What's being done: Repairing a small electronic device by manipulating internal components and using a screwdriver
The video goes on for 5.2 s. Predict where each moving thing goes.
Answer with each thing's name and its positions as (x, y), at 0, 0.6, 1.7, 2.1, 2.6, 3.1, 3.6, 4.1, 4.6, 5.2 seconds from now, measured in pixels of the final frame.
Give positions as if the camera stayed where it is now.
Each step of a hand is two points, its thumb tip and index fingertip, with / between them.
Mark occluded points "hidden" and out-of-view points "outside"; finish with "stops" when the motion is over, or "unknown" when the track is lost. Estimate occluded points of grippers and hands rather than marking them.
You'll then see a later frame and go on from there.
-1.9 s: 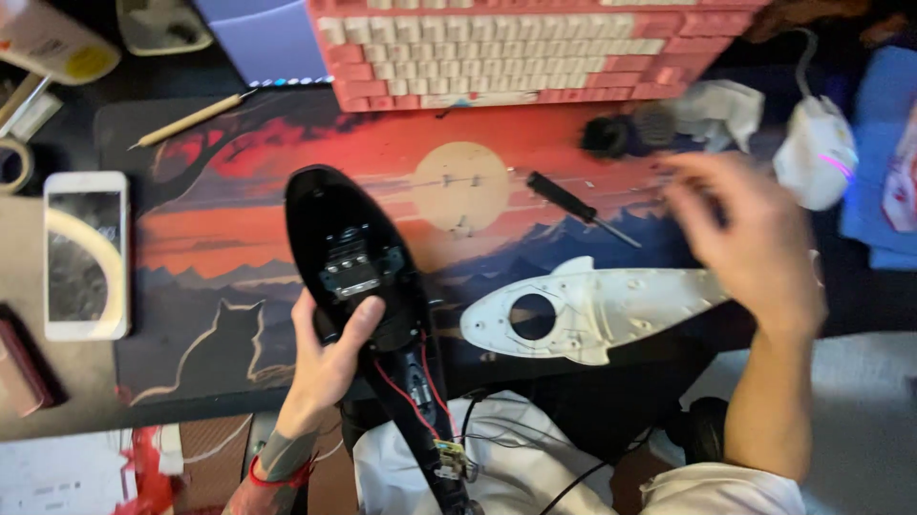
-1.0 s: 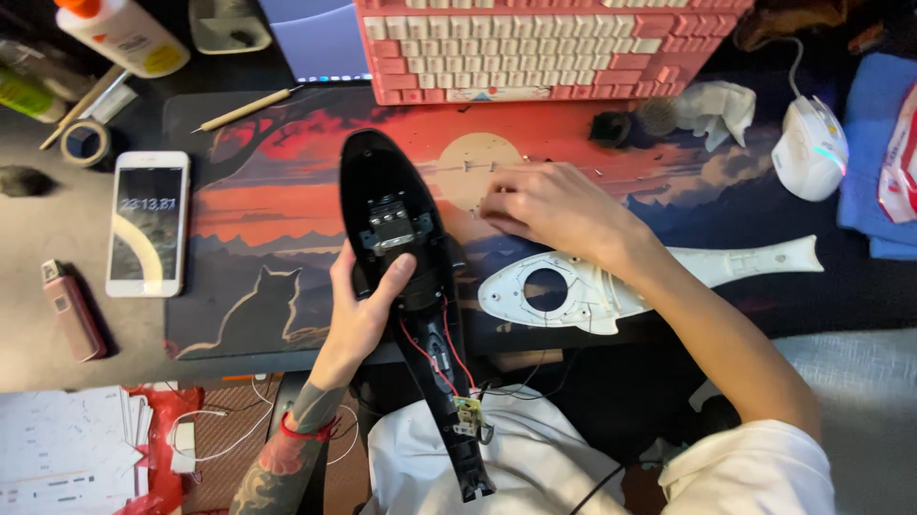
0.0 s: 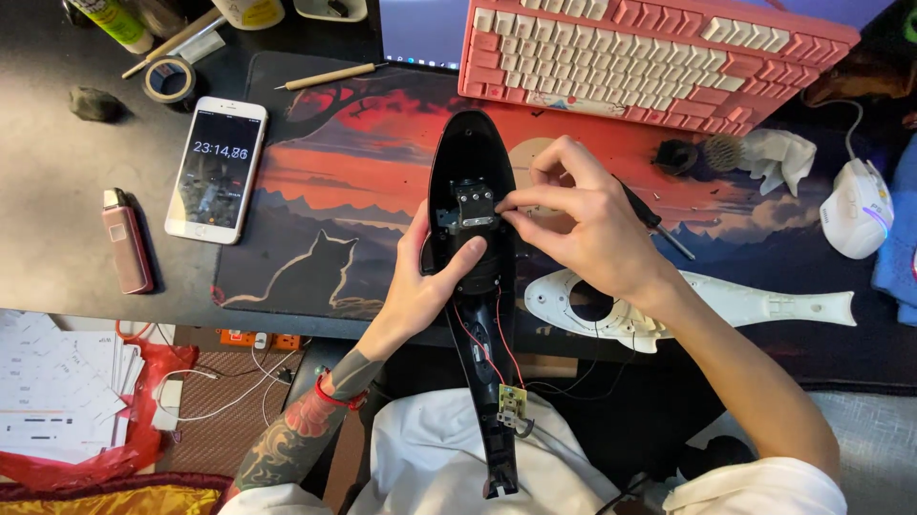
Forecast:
black-handled screwdriver: (651, 219) (651, 219) (675, 146) (566, 234) (560, 231) (557, 235) (543, 253) (555, 241) (561, 239) (547, 233)
left hand: (482, 239)/(468, 193) (481, 238)/(467, 189) (464, 235)/(452, 206) (464, 237)/(452, 206) (466, 234)/(448, 193) (467, 233)/(455, 202) stops
right hand: (508, 211)/(509, 206) (509, 211)/(519, 205) (653, 167)/(660, 144) (589, 254)/(601, 224) (583, 252)/(593, 223) (566, 256)/(590, 231) (520, 278)/(569, 265) (609, 266)/(559, 236) (572, 261)/(578, 234) (582, 261)/(581, 243)

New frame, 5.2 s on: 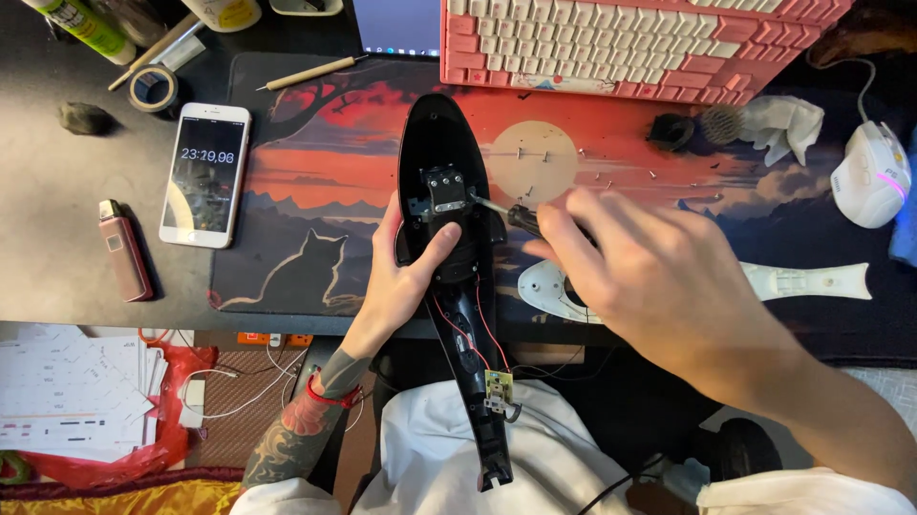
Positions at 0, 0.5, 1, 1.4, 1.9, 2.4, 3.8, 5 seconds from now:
black-handled screwdriver: (526, 219) (541, 207) (525, 221) (507, 218) (512, 219) (530, 224) (514, 226) (519, 227)
right hand: (564, 246)/(562, 228) (534, 223)/(592, 212) (586, 225)/(533, 204) (558, 226)/(517, 210) (576, 221)/(525, 205) (597, 227)/(545, 215) (518, 252)/(550, 242) (574, 246)/(550, 235)

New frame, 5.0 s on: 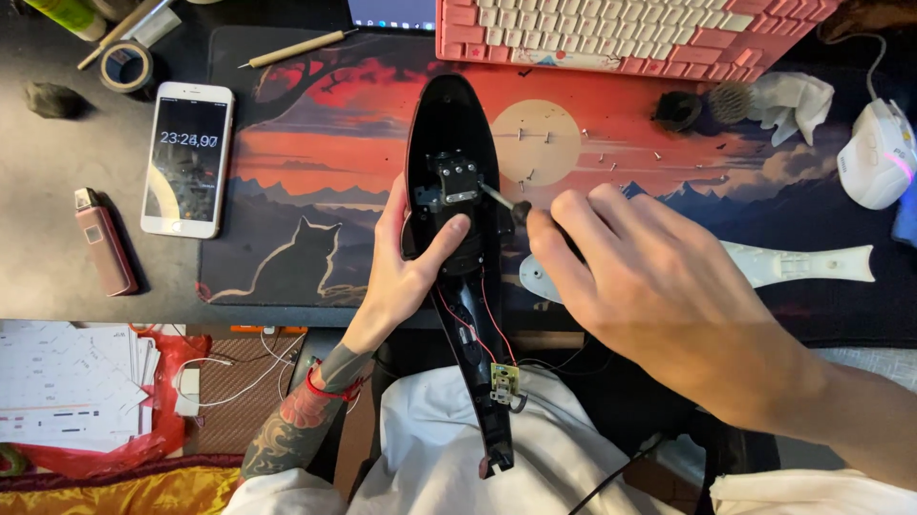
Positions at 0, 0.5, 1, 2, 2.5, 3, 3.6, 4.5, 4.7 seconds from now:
black-handled screwdriver: (524, 213) (534, 199) (524, 192) (513, 190) (513, 185) (514, 180) (515, 186) (527, 201) (529, 204)
left hand: (463, 215)/(448, 178) (463, 213)/(449, 180) (463, 211)/(447, 180) (492, 193)/(428, 136) (467, 212)/(458, 169) (487, 196)/(429, 138) (502, 196)/(423, 148) (492, 210)/(423, 153) (502, 208)/(435, 137)
right hand: (582, 232)/(557, 222) (581, 202)/(575, 200) (565, 197)/(571, 209) (537, 195)/(541, 177) (525, 196)/(530, 168) (530, 185)/(537, 161) (585, 198)/(559, 181) (581, 209)/(585, 213) (592, 230)/(585, 239)

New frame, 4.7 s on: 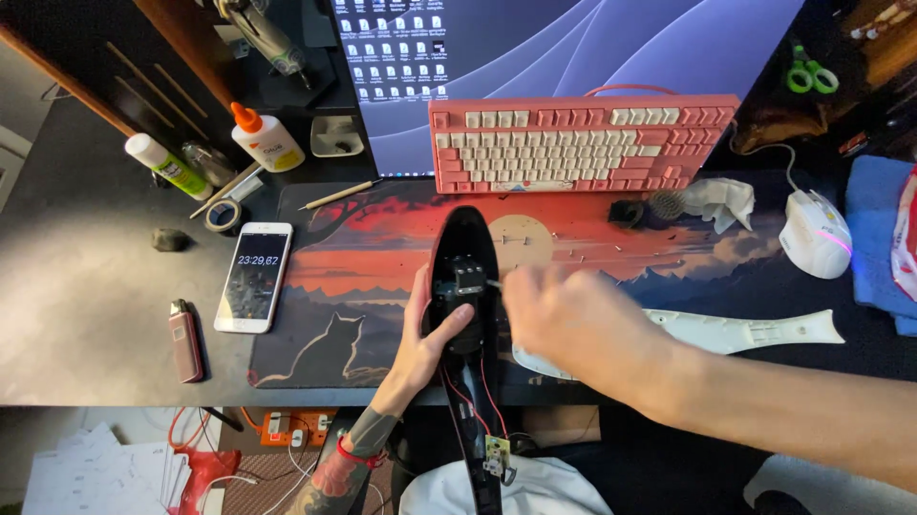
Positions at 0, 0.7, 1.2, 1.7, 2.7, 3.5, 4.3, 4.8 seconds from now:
black-handled screwdriver: (500, 286) (527, 281) (505, 282) (508, 281) (543, 280) (524, 277) (654, 232) (659, 279)
left hand: (484, 293)/(435, 246) (482, 297)/(432, 256) (473, 298)/(440, 259) (474, 299)/(452, 267) (478, 303)/(453, 264) (480, 303)/(457, 274) (468, 299)/(415, 270) (471, 302)/(457, 278)
right hand: (550, 302)/(546, 310) (546, 287)/(553, 290) (539, 289)/(544, 290) (530, 286)/(534, 286) (541, 295)/(553, 297) (529, 291)/(552, 298) (661, 249)/(667, 232) (727, 245)/(726, 250)

